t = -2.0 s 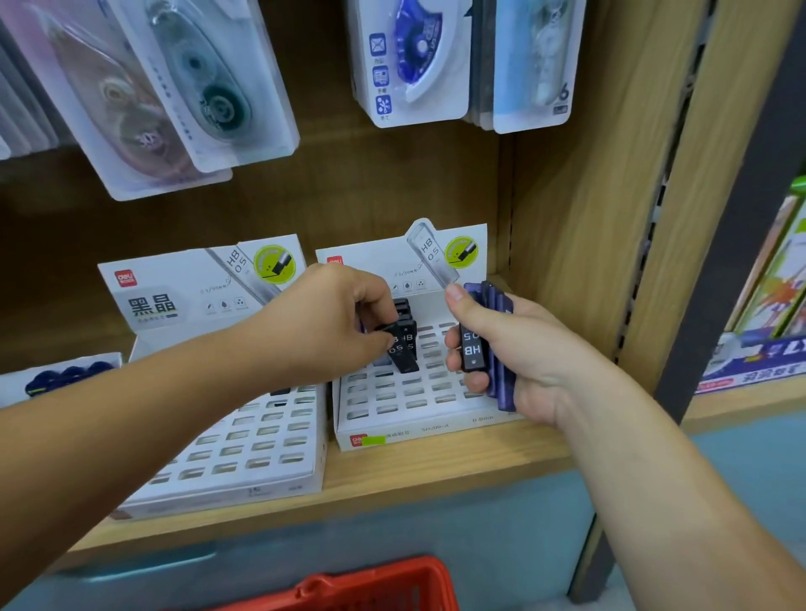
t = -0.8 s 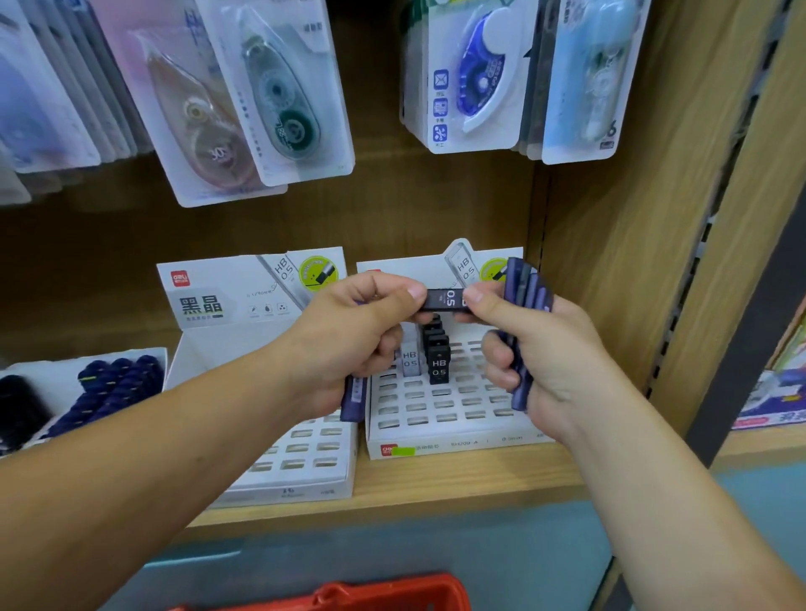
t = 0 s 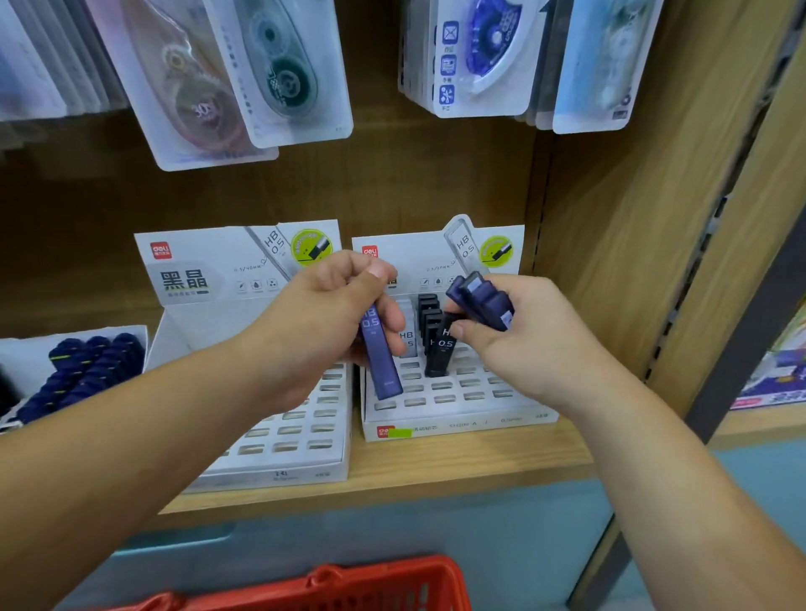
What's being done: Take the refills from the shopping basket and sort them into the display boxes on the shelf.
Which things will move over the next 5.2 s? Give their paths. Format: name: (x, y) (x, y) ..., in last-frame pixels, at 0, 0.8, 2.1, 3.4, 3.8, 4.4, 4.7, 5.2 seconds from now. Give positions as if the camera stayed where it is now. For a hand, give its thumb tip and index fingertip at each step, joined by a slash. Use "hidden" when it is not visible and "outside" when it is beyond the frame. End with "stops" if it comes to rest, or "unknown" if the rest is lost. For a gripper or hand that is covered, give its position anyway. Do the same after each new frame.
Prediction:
purple HB lead refill case: (379, 352) (319, 310) (257, 324) (261, 328) hidden hidden hidden hidden
bunch of purple and black refill cases: (482, 302) (468, 292) (388, 327) (386, 310) (454, 281) (452, 270) (462, 305) (464, 294)
purple HB lead refill case: hidden hidden (360, 296) (315, 289) (383, 284) (385, 285) (384, 311) (374, 321)
left hand: (382, 266)/(395, 279) (320, 285)/(336, 268) (264, 306)/(260, 295) (256, 304)/(268, 299) (339, 298)/(350, 263) (387, 298)/(401, 252) (392, 298)/(389, 285) (378, 308)/(373, 303)
right hand: (454, 324)/(449, 311) (430, 307)/(450, 314) (337, 308)/(342, 313) (325, 291)/(335, 296) (393, 275)/(412, 269) (400, 263)/(405, 257) (422, 252)/(404, 280) (423, 261)/(423, 293)

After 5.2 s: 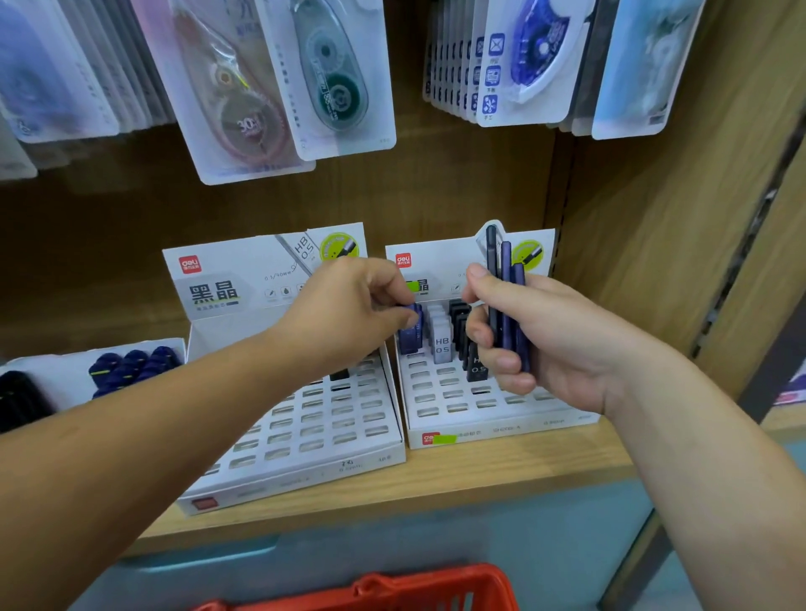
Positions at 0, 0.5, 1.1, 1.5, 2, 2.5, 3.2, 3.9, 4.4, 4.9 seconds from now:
bunch of purple and black refill cases: (506, 300) (486, 306) (418, 307) (386, 325) (410, 288) hidden hidden hidden hidden hidden
black HB lead refill case: hidden (457, 283) (343, 313) (318, 332) (311, 352) (329, 354) (335, 366) stops
purple HB lead refill case: hidden hidden hidden hidden hidden (374, 308) (296, 301) (259, 325) (291, 340) (296, 345)
purple HB lead refill case: hidden hidden hidden hidden hidden (446, 333) (425, 293) (416, 299) (396, 291) (381, 287)
left hand: (414, 315)/(409, 311) (410, 330)/(423, 323) (362, 446)/(361, 450) (284, 318)/(287, 328) (278, 325)/(272, 297) (313, 341)/(322, 333) (274, 294)/(288, 302) (268, 313)/(265, 264) (290, 328)/(282, 308) (291, 338)/(291, 320)
right hand: (465, 268)/(463, 299) (438, 290)/(444, 305) (372, 334)/(369, 319) (340, 352)/(341, 337) (360, 264)/(373, 314) (376, 333)/(363, 335) (340, 287)/(331, 280) (345, 288)/(344, 286) (353, 302)/(329, 298) (350, 297)/(339, 289)

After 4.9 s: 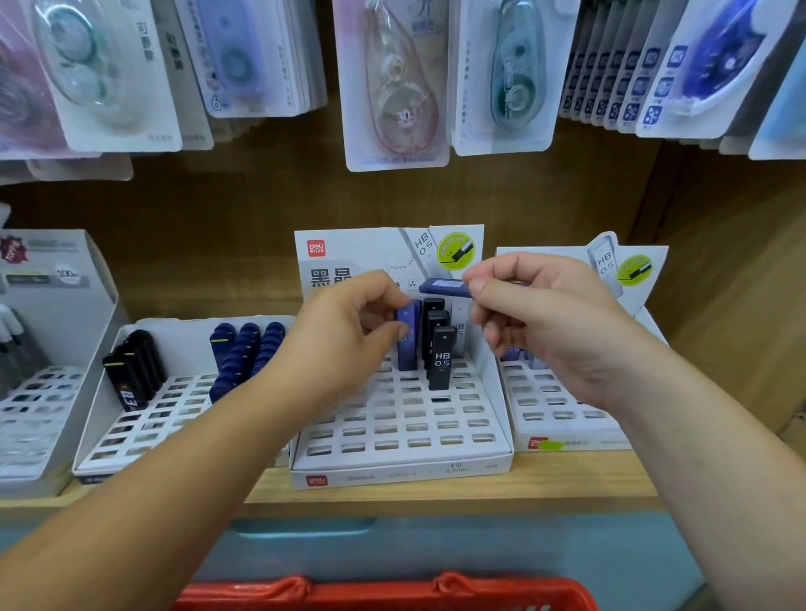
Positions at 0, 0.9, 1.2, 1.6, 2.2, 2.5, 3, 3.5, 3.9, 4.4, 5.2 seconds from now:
purple HB lead refill case: (460, 289) (419, 336) (407, 340) stops
left hand: (400, 328)/(407, 310) (375, 368)/(400, 343) (376, 372)/(403, 350) (383, 366)/(383, 326) outside outside outside outside outside outside outside
right hand: (476, 293)/(465, 284) (415, 310)/(420, 305) (412, 315)/(416, 316) (384, 319)/(406, 321) outside outside outside outside outside outside outside

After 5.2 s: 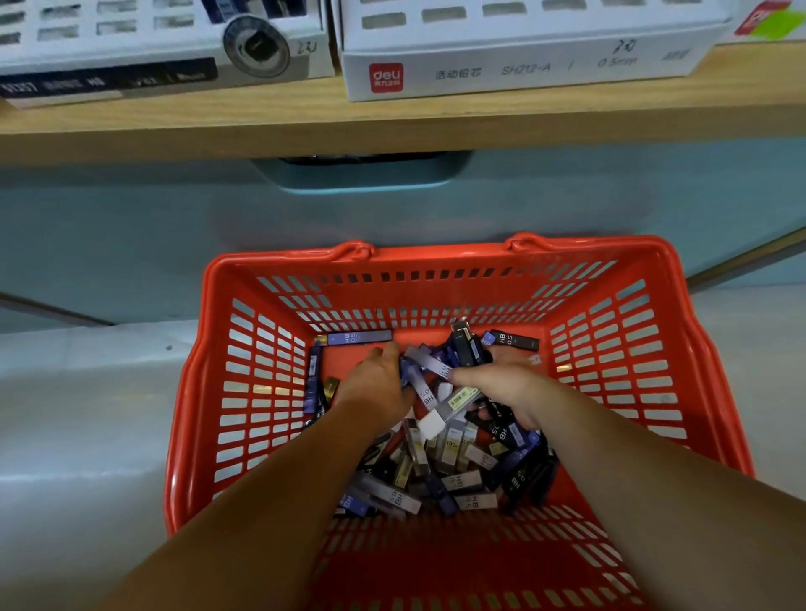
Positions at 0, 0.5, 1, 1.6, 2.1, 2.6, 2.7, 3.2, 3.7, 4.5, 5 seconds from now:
bunch of purple refill cases: (409, 368) (412, 339) (458, 297) (399, 245) (404, 255) (387, 213) (356, 193) outside hidden hidden outside
bunch of black and blue refill cases: (471, 353) (510, 335) (548, 315) (518, 254) (497, 262) (500, 247) (479, 229) (309, 159) hidden hidden hidden
clear refill case with white cap: (448, 411) (463, 392) (498, 357) (438, 319) (439, 313) (433, 310) (414, 311) (216, 185) outside outside outside
left hand: (414, 379)/(400, 350) (425, 361)/(425, 379) (489, 327)/(489, 325) (424, 281)/(412, 289) (431, 284)/(425, 287) (420, 252)/(398, 282) (401, 248)/(374, 280) outside unknown
right hand: (450, 384)/(464, 372) (474, 355)/(480, 359) (493, 321)/(484, 329) (461, 305)/(476, 285) (457, 298)/(463, 282) (452, 310)/(471, 297) (436, 316)/(466, 299) (204, 279)/(267, 261) unknown

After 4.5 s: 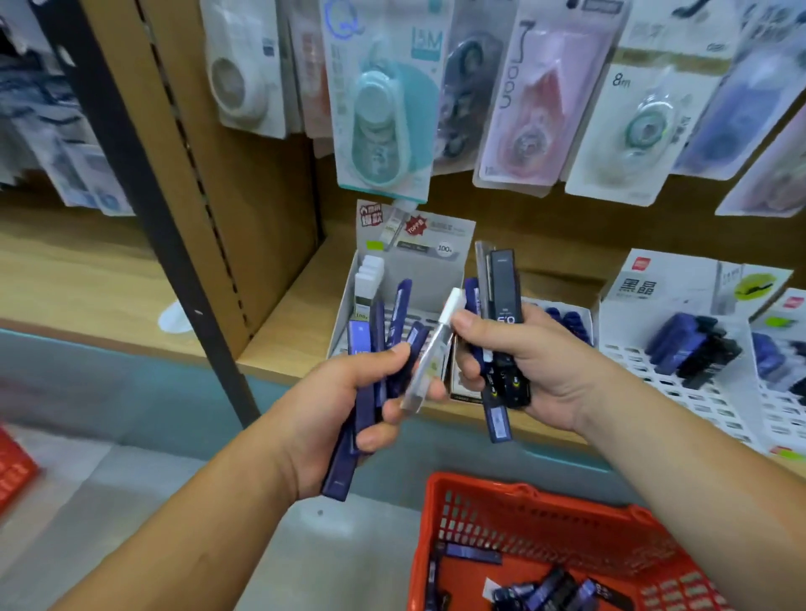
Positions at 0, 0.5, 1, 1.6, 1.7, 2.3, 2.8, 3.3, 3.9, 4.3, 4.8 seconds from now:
bunch of purple refill cases: (366, 384) (313, 334) (305, 335) (300, 326) (305, 324) (387, 347) (499, 356) (508, 357) (483, 361) (483, 356) (478, 357)
bunch of black and blue refill cases: (502, 334) (391, 259) (377, 270) (378, 279) (377, 284) (457, 291) (677, 368) (673, 339) (630, 308) (603, 281) (553, 295)
clear refill case with white cap: (432, 349) (361, 305) (362, 309) (363, 312) (361, 313) (367, 306) stops
dark blue E3 refill case: hidden hidden hidden hidden hidden (429, 283) (585, 353) (581, 350) (549, 336) (547, 332) (539, 330)
left hand: (411, 356)/(434, 369) (332, 331)/(336, 331) (324, 331)/(328, 332) (322, 323)/(328, 327) (328, 325)/(333, 327) (414, 363)/(402, 384) (551, 353)/(522, 375) (550, 365)/(539, 384) (522, 338)/(524, 349) (519, 343)/(517, 352) (515, 348)/(509, 357)
right hand: (446, 325)/(440, 318) (366, 281)/(381, 281) (365, 293)/(366, 277) (369, 311)/(369, 297) (375, 316)/(374, 305) (414, 305)/(417, 302) (612, 335)/(617, 340) (620, 329)/(625, 328) (582, 320)/(591, 322) (567, 306)/(587, 312) (542, 323)/(560, 322)

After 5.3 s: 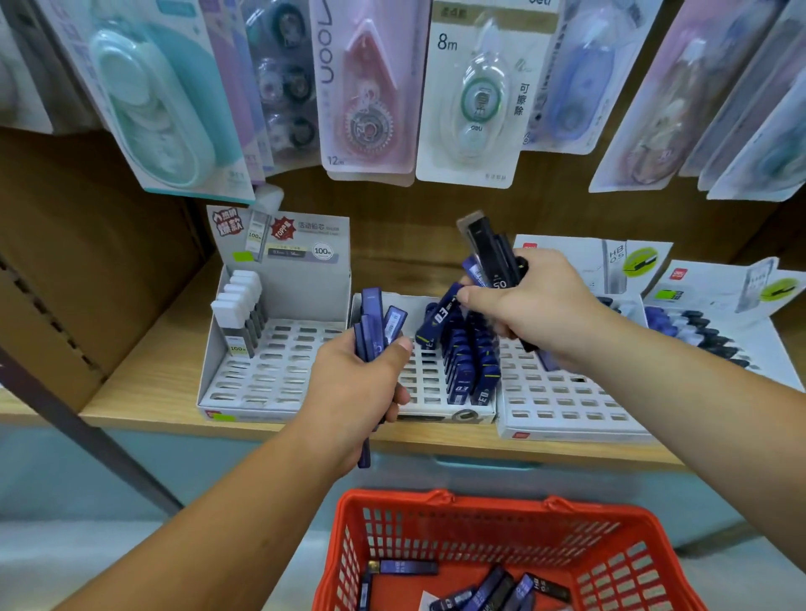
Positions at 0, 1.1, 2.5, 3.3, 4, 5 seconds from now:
bunch of purple refill cases: (373, 346) (434, 308) (370, 366) (319, 394) (160, 398) (251, 416)
bunch of black and blue refill cases: (495, 262) (557, 385) (533, 384) (492, 329) (243, 279) (365, 338)
dark blue E3 refill case: (440, 315) (435, 339) (443, 336) hidden hidden hidden
clear refill case with white cap: hidden hidden (459, 367) (406, 336) (214, 341) (194, 347)
left hand: (403, 334)/(400, 342) (418, 323)/(429, 326) (415, 350)/(415, 345) (360, 331)/(364, 367) (199, 376)/(200, 396) (302, 383)/(312, 407)
right hand: (460, 289)/(476, 294) (498, 372)/(510, 386) (477, 382)/(475, 360) (440, 310)/(445, 311) (220, 302)/(224, 292) (308, 353)/(322, 353)

